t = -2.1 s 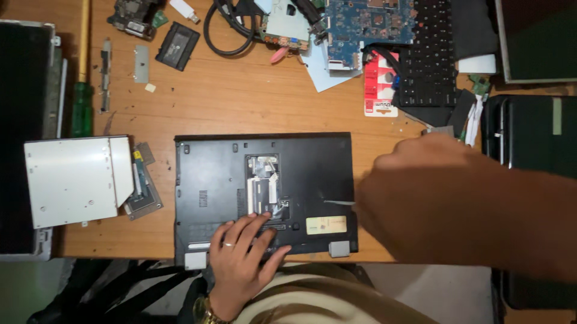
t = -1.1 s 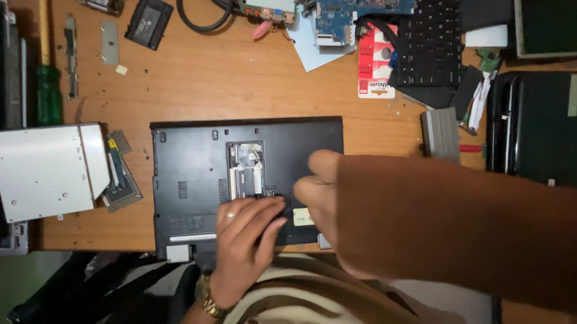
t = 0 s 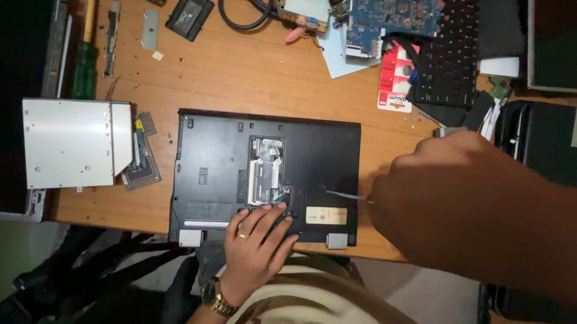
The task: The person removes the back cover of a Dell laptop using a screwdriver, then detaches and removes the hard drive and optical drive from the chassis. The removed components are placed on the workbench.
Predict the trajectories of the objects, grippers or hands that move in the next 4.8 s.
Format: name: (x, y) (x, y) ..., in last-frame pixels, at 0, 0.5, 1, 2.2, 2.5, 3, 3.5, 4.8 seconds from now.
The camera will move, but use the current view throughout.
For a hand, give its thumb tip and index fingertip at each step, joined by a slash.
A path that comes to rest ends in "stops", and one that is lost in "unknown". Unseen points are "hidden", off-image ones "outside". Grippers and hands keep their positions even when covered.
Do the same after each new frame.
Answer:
long screwdriver with red, white and black handle: (361, 198) (340, 192) (352, 194) (369, 204) (379, 192) (385, 196) (399, 182) (351, 208)
right hand: (402, 219)/(405, 215) (430, 201)/(426, 187) (420, 229)/(410, 215) (403, 207)/(351, 203) (447, 213)/(365, 212) (439, 196)/(372, 204) (448, 177)/(387, 199) (366, 246)/(414, 233)

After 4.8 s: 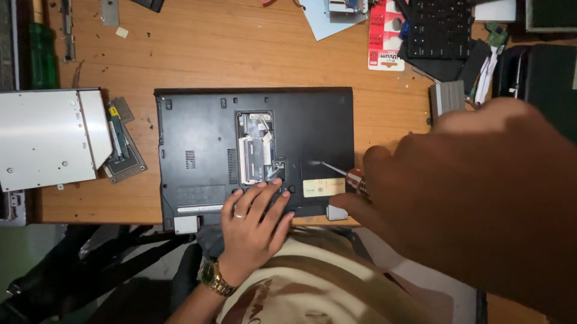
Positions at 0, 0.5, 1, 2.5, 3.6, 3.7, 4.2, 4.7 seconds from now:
long screwdriver with red, white and black handle: (354, 179) (357, 172) (374, 157) (449, 180) (443, 188) (429, 178) (466, 184) (457, 180)
right hand: (373, 216)/(421, 198) (384, 190)/(403, 192) (374, 168)/(378, 157) (453, 184)/(459, 181) (485, 209)/(456, 180) (483, 205)/(435, 178) (482, 188)/(491, 185) (455, 177)/(461, 184)

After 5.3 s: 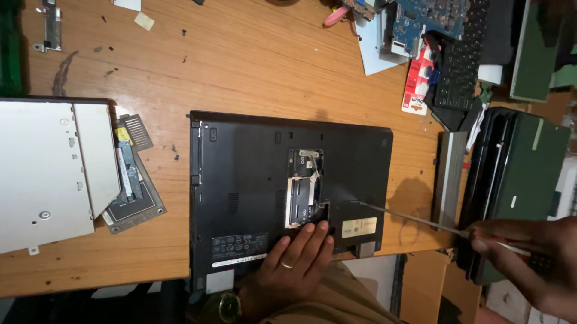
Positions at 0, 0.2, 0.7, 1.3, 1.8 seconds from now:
long screwdriver with red, white and black handle: (467, 235) (470, 232) (449, 233) (459, 232) (458, 225)
right hand: (480, 242)/(483, 234) (481, 237)/(477, 236) (472, 261)/(456, 228) (466, 249)/(454, 227) (465, 234)/(454, 221)

